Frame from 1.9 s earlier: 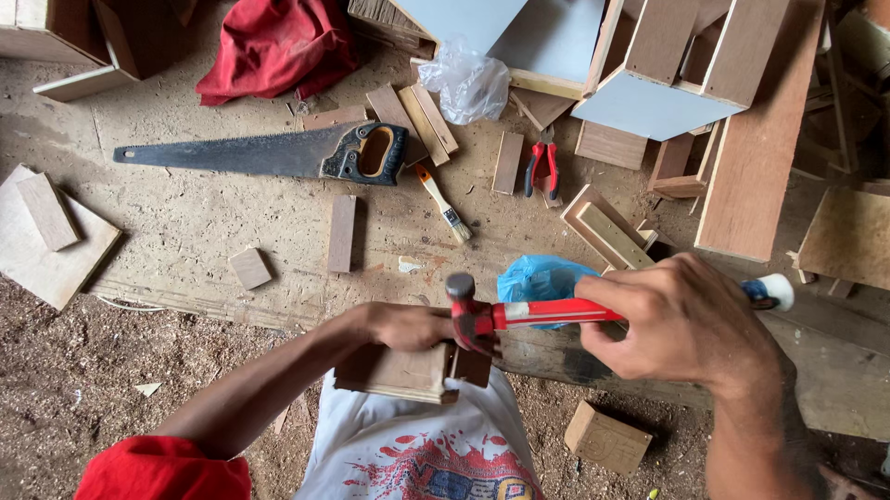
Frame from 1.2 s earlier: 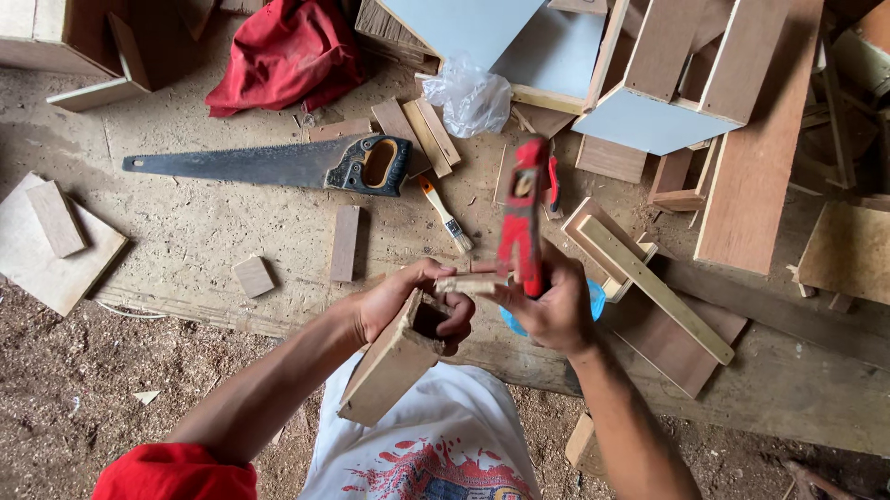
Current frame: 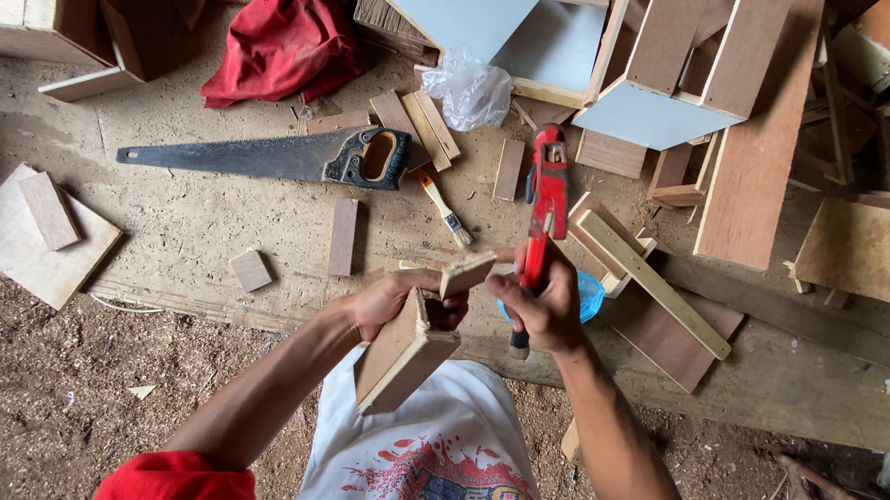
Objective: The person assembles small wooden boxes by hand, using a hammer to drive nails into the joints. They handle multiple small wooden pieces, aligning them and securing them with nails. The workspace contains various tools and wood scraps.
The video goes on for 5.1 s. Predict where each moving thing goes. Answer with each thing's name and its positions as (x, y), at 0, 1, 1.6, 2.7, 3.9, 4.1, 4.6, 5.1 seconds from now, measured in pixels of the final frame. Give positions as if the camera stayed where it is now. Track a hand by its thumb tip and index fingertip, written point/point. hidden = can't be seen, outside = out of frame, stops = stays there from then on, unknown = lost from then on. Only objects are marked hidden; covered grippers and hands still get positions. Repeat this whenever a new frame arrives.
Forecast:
red claw hammer: (540, 239) (465, 265) (446, 255) (478, 236) (490, 320) (495, 326) (490, 326) (516, 304)
small narrow wooden box: (405, 353) (434, 287) (433, 275) (435, 269) (438, 269) (436, 266) stops
small plywood end piece: (469, 274) (449, 293) (443, 278) (450, 271) (453, 270) (453, 268) (456, 266) (459, 261)
left hand: (447, 281)/(443, 306) (454, 306)/(445, 270) (452, 306)/(447, 241) (457, 289)/(446, 274) (456, 285)/(443, 268) (453, 286)/(445, 265) (455, 280)/(448, 254) (454, 274)/(437, 234)
right hand: (492, 281)/(517, 269) (443, 298)/(463, 274) (436, 286)/(454, 260) (450, 270)/(472, 247) (484, 338)/(491, 334) (488, 343)/(496, 338) (478, 337)/(489, 327) (499, 326)/(508, 327)

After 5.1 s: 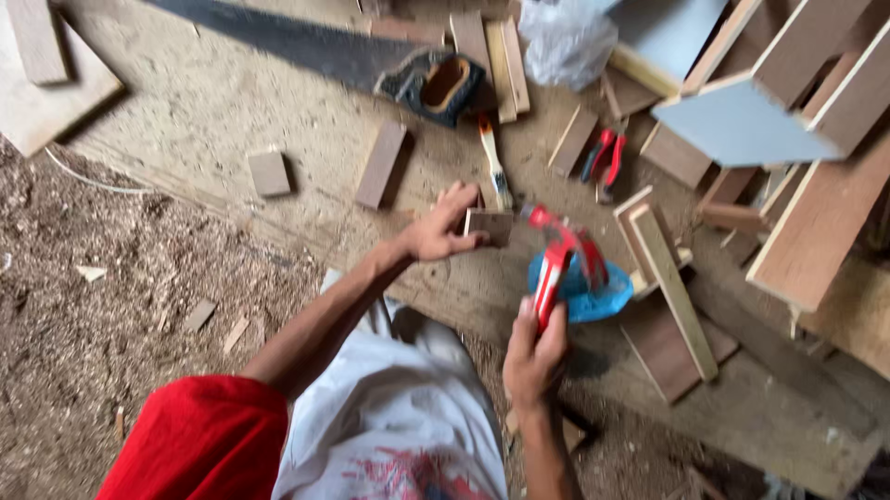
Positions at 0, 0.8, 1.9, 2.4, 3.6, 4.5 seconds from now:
red claw hammer: (548, 289) (552, 244) (546, 241) (547, 242) (535, 310) (538, 313)
left hand: (480, 240)/(475, 193) (494, 240)/(478, 217) (496, 249)/(476, 221) (495, 244)/(477, 219) (486, 244)/(477, 193) (492, 238)/(486, 206)
right hand: (526, 307)/(531, 309) (516, 233)/(531, 244) (514, 231)/(528, 239) (518, 234)/(528, 244) (511, 314)/(519, 311) (517, 306)/(524, 296)

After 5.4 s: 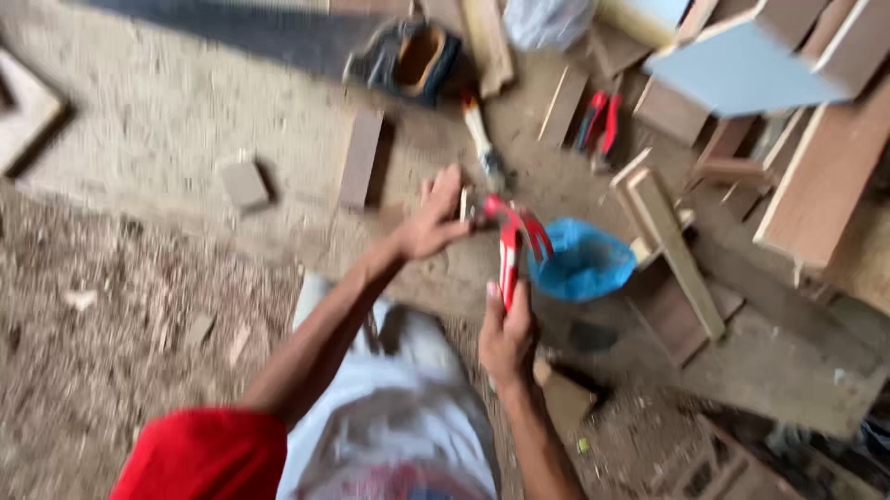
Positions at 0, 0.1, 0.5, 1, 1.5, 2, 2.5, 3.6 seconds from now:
red claw hammer: (509, 275) (533, 289) (515, 280) (522, 295) (515, 276) (529, 282) (529, 274) (516, 211)
right hand: (494, 293)/(502, 299) (511, 289)/(517, 283) (499, 298)/(503, 314) (501, 302)/(503, 303) (501, 293)/(513, 306) (510, 302)/(517, 310) (509, 286)/(512, 302) (472, 231)/(504, 193)

